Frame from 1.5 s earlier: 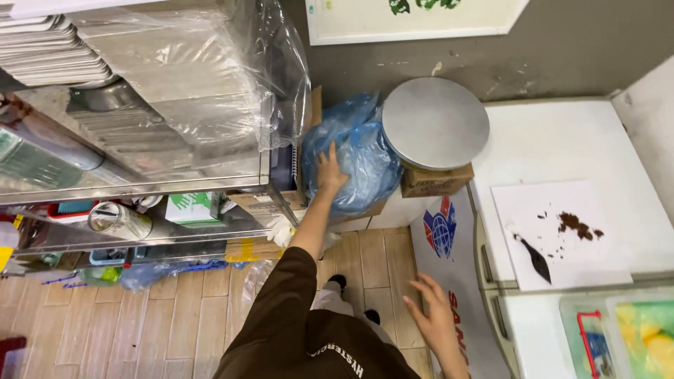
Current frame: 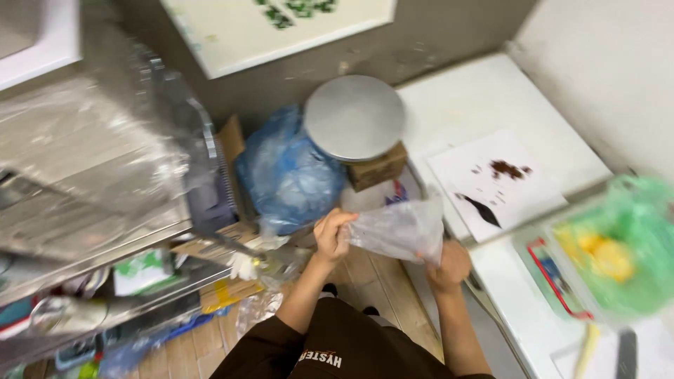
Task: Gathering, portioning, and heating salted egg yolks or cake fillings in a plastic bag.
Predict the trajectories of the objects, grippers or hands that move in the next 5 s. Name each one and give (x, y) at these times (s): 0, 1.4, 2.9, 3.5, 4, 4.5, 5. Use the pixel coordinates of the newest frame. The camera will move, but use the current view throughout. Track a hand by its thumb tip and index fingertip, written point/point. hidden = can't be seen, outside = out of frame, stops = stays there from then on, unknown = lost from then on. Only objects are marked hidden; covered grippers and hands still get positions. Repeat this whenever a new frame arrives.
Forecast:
small clear plastic bag: (400, 232) (466, 324) (273, 155) (338, 187) (460, 249) outside outside
left hand: (345, 219)/(350, 213) (446, 276)/(448, 279) (269, 173)/(246, 157) (309, 202)/(301, 181) (386, 238)/(407, 186) (494, 366)/(545, 342) outside
right hand: (424, 242)/(430, 248) (441, 344)/(449, 343) (280, 217)/(279, 193) (363, 167)/(369, 160) (505, 263)/(498, 273) outside outside

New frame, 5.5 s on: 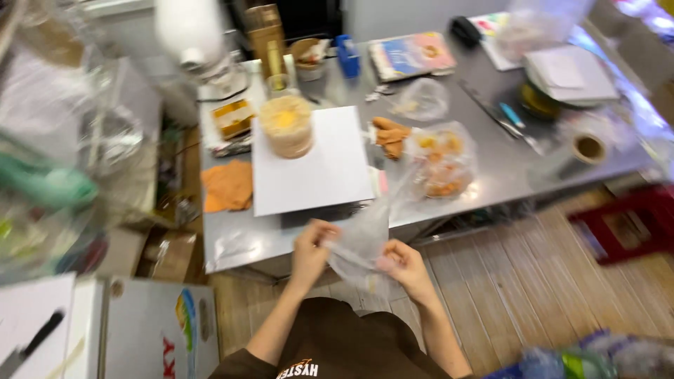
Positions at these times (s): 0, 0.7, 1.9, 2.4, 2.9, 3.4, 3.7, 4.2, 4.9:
small clear plastic bag: (361, 244) (357, 243) (429, 183) (470, 145) (503, 127) (530, 146) (496, 176) (478, 150) (484, 161)
large clear bag of yolks and fillings: (440, 161) (440, 161) (440, 161) (440, 161) (440, 161) (440, 161) (449, 161) (446, 147) (448, 161)
left hand: (332, 238)/(335, 231) (319, 216)/(327, 248) (442, 153)/(432, 151) (473, 142)/(470, 122) (489, 178)/(500, 173) (471, 196)/(469, 166) (444, 170)/(448, 169) (470, 166)/(472, 163) (456, 195)/(442, 176)
right hand: (380, 264)/(381, 252) (400, 221)/(386, 239) (425, 202)/(414, 189) (453, 136)/(466, 122) (488, 98)/(507, 85) (516, 104)/(486, 111) (481, 147)/(461, 153) (457, 135)/(461, 126) (474, 140)/(464, 135)

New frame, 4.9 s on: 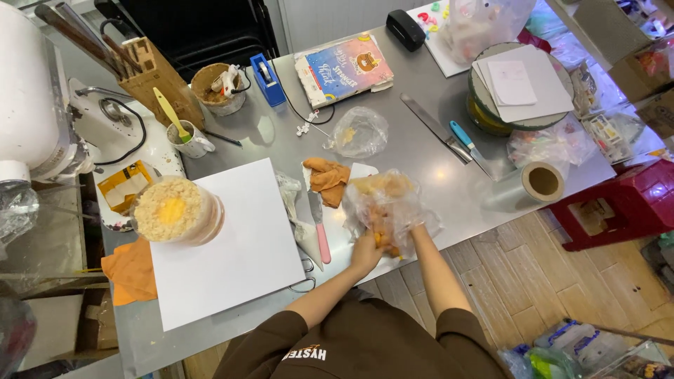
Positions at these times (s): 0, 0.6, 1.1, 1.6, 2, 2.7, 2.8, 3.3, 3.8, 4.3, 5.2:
small clear plastic bag: (411, 221) (412, 225) (409, 223) (410, 223) (404, 220) (399, 227) (398, 229) (395, 237) (401, 256) (407, 270) (386, 329)
handful of orange egg yolks: hidden (388, 210) (386, 205) (389, 208) (387, 205) (382, 209) (383, 210) (386, 216) (398, 238) (392, 243) (367, 304)
large clear bag of yolks and fillings: (379, 205) (370, 187) (370, 187) (370, 187) (370, 187) (370, 187) (370, 187) (368, 185) (369, 193) (366, 195) (381, 238)
left hand: (391, 247)/(375, 225) (381, 228)/(381, 206) (383, 224)/(383, 211) (386, 219)/(386, 199) (375, 215)/(380, 198) (390, 208)/(389, 191) (388, 201)/(387, 191) (378, 196)/(385, 195) (368, 184)/(371, 196) (348, 202)/(347, 193) (335, 316)/(324, 299)
right hand: (397, 200)/(387, 190) (395, 200)/(382, 190) (398, 195)/(381, 184) (399, 194)/(384, 182) (398, 191)/(382, 178) (393, 207)/(382, 195) (391, 210)/(380, 198) (372, 221)/(380, 203) (415, 229)/(399, 224) (415, 229)/(395, 217) (389, 287)/(363, 279)

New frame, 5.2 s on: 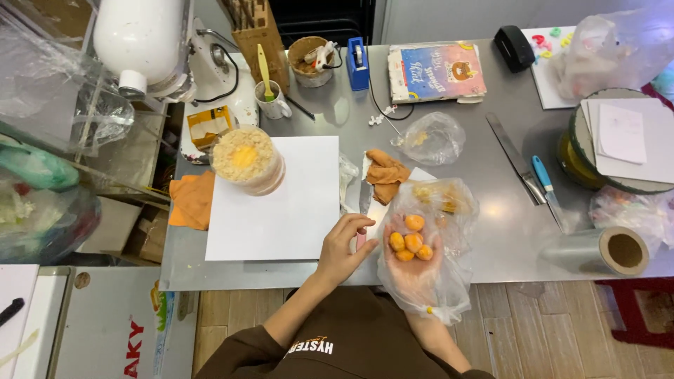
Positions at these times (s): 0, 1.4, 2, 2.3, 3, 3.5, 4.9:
small clear plastic bag: (421, 268) (416, 169) (366, 226) (268, 230) (83, 306) (14, 253) outside
handful of orange egg yolks: (411, 240) (398, 187) (364, 255) (267, 239) (120, 257) (28, 268) outside
left hand: (378, 243)/(373, 224) (413, 183)/(388, 135) (340, 223)/(343, 200) (272, 253)/(242, 205) (98, 293)/(84, 287) (12, 290)/outside outside
right hand: (440, 234)/(414, 217) (422, 187)/(424, 171) (370, 231)/(374, 205) (287, 216)/(280, 199) (94, 325)/(83, 279) (17, 236)/(15, 225) outside

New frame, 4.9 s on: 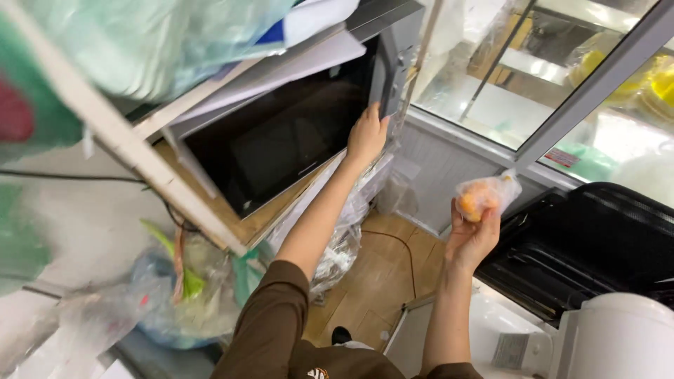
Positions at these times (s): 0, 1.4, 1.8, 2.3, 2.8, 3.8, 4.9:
small clear plastic bag: (485, 196) (268, 121) hidden hidden hidden hidden hidden
handful of orange egg yolks: (474, 204) (274, 121) hidden hidden hidden hidden hidden
black microwave door: (290, 126) hidden (324, 144) (319, 144) (318, 126) (318, 126) hidden
right hand: (496, 210)/(490, 191) (317, 130)/(308, 108) (439, 114)/(432, 114) (415, 101)/(420, 108) (415, 94)/(411, 112) (401, 326)/(410, 327) (330, 356)/(318, 335)

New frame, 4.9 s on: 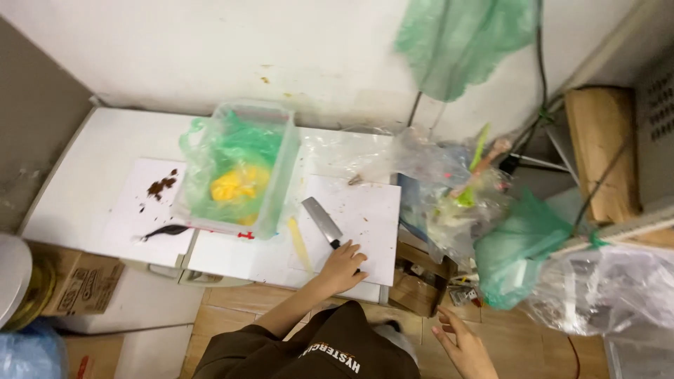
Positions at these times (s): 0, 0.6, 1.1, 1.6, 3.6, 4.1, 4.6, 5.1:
clear piping bag with pink stains: (398, 158) (398, 158) (403, 168) (206, 191) hidden outside (309, 259) (477, 175)
left hand: (366, 276)/(363, 257) (346, 280)/(344, 252) (276, 285)/(282, 260) (233, 282)/(236, 259) outside outside/(44, 360) (242, 281)/(242, 255) (309, 171)/(312, 165)
right hand: (434, 327)/(442, 306) (375, 217)/(368, 208) (368, 181)/(370, 179) (210, 160)/(194, 132) unknown

